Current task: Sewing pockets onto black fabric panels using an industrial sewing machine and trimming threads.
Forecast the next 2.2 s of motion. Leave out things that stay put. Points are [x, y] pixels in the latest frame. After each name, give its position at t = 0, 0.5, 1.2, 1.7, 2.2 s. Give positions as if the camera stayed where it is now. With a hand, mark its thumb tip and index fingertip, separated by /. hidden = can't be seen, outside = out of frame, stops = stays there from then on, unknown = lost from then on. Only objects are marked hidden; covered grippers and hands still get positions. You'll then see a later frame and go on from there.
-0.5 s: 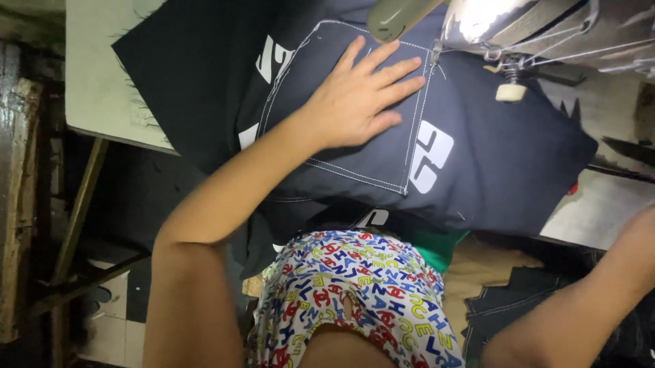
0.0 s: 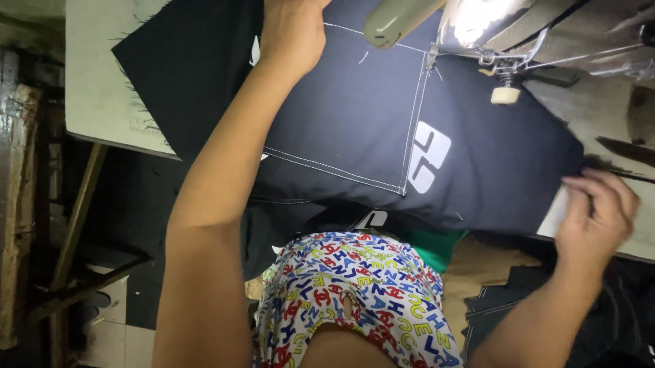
black fabric panel with stitched pocket: [346, 118] [345, 116] [388, 119] [408, 145] [459, 142]
red thread snips: [575, 180] [584, 178] [639, 187] stops
left hand: [298, 19]/[324, 14] [306, 12]/[329, 4] [407, 42]/[426, 20] [380, 90]/[369, 58] [387, 92]/[402, 69]
right hand: [580, 187]/[572, 180] [576, 180]/[596, 161] [450, 240]/[460, 247] [509, 198]/[507, 199] [563, 167]/[588, 117]

